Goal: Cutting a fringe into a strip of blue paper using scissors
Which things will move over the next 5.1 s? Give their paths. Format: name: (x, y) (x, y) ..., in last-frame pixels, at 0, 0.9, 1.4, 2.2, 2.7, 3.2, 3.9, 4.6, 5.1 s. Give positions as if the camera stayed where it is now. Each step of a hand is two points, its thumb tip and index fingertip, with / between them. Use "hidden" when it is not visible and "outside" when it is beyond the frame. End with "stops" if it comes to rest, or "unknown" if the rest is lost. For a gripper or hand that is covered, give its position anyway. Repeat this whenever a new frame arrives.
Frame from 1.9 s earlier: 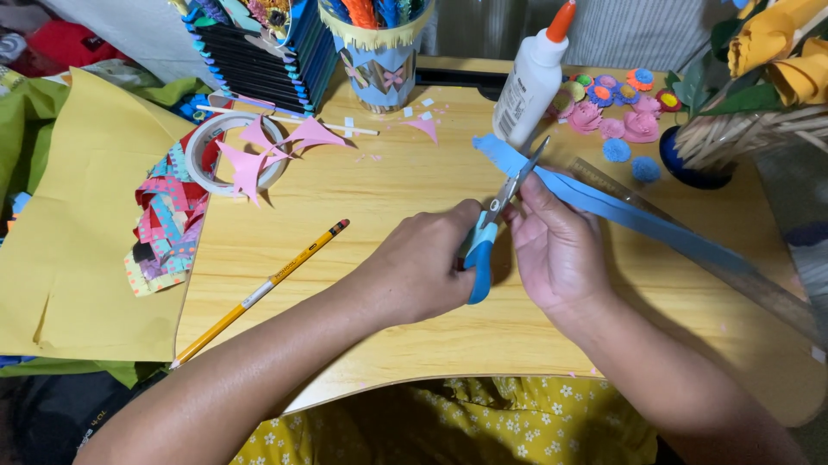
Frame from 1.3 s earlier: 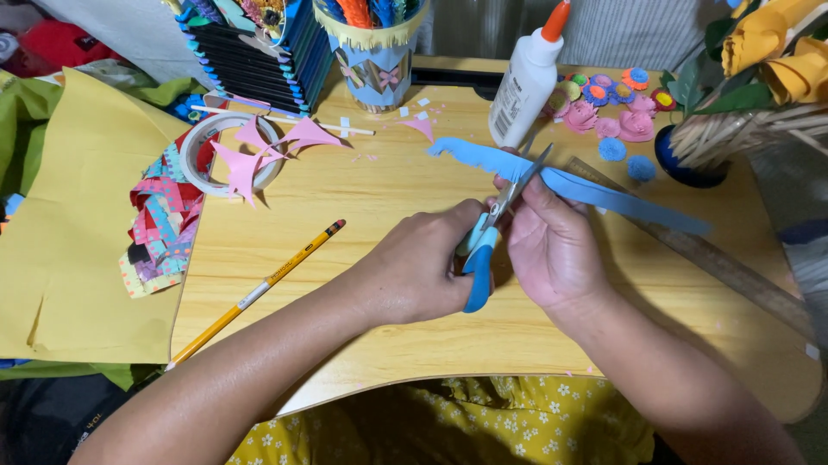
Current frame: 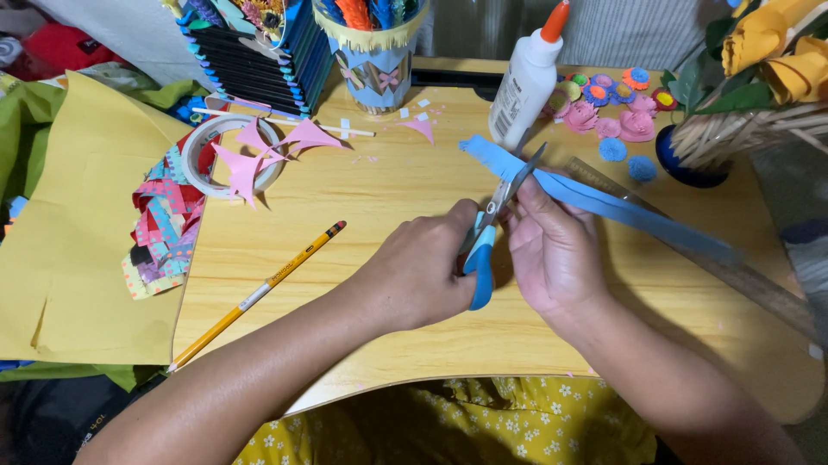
left hand: (480, 271)/(470, 243) (470, 261)/(473, 242) (479, 267)/(467, 235) (468, 257)/(471, 243) (465, 256)/(468, 241) (477, 265)/(467, 239) (475, 262)/(475, 246) (476, 265)/(469, 236) (482, 272)/(474, 243)
right hand: (523, 181)/(530, 169) (522, 173)/(532, 154) (524, 179)/(531, 167) (522, 171)/(538, 144) (522, 170)/(538, 146) (524, 178)/(539, 156) (523, 173)/(538, 153) (527, 177)/(542, 148) (525, 177)/(531, 158)

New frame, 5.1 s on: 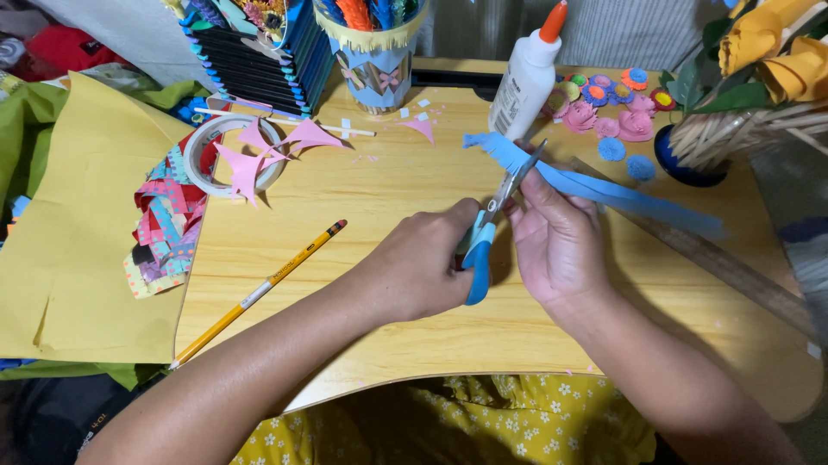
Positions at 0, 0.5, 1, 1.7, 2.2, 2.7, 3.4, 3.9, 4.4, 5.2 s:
blue paper strip: (587, 187) (586, 178) stops
left hand: (484, 269)/(476, 241) (470, 261)/(478, 244) (471, 260)/(478, 241) (472, 257)/(479, 242) (471, 265)/(471, 246) stops
right hand: (527, 176)/(532, 157) (532, 171)/(541, 162) (536, 171)/(546, 167) (534, 167)/(544, 168) (534, 170)/(540, 170) (540, 161)/(550, 156) (536, 169)/(550, 163) (537, 170)/(550, 170) (537, 168)/(547, 165) (543, 159)/(551, 155)

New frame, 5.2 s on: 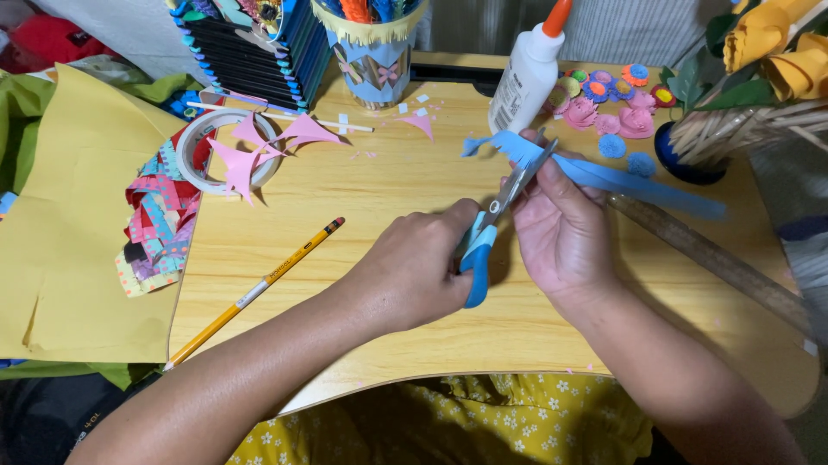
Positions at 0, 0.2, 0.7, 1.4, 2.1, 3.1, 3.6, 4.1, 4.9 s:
right hand: (544, 158)/(552, 153) (546, 161)/(552, 154) (530, 173)/(534, 168) (529, 174)/(535, 168) (523, 172)/(538, 162) (536, 170)/(540, 167) stops

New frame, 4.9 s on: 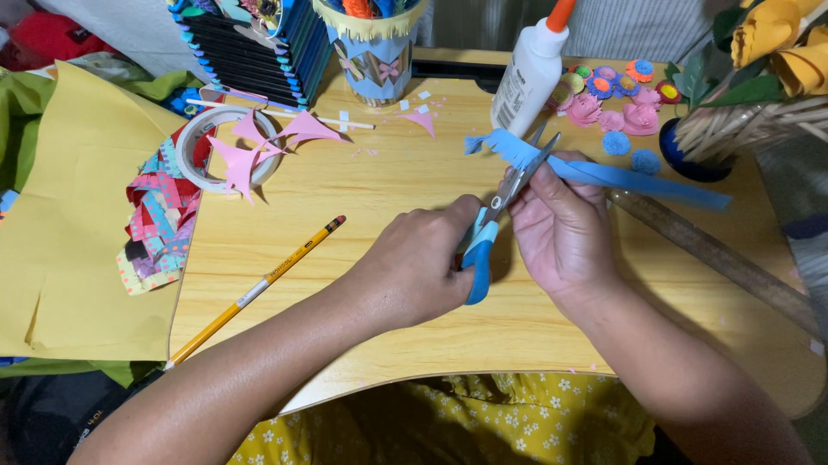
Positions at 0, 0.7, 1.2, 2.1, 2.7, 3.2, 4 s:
blue paper strip: (587, 173) (587, 173) (620, 182) (603, 185) (615, 192) (613, 194) (605, 189)
left hand: (474, 265)/(471, 236) (472, 264)/(471, 239) (471, 264)/(482, 241) stops
right hand: (536, 169)/(544, 170) (536, 167)/(545, 167) (556, 157)/(569, 133) (540, 166)/(555, 152) (537, 163)/(553, 147) stops

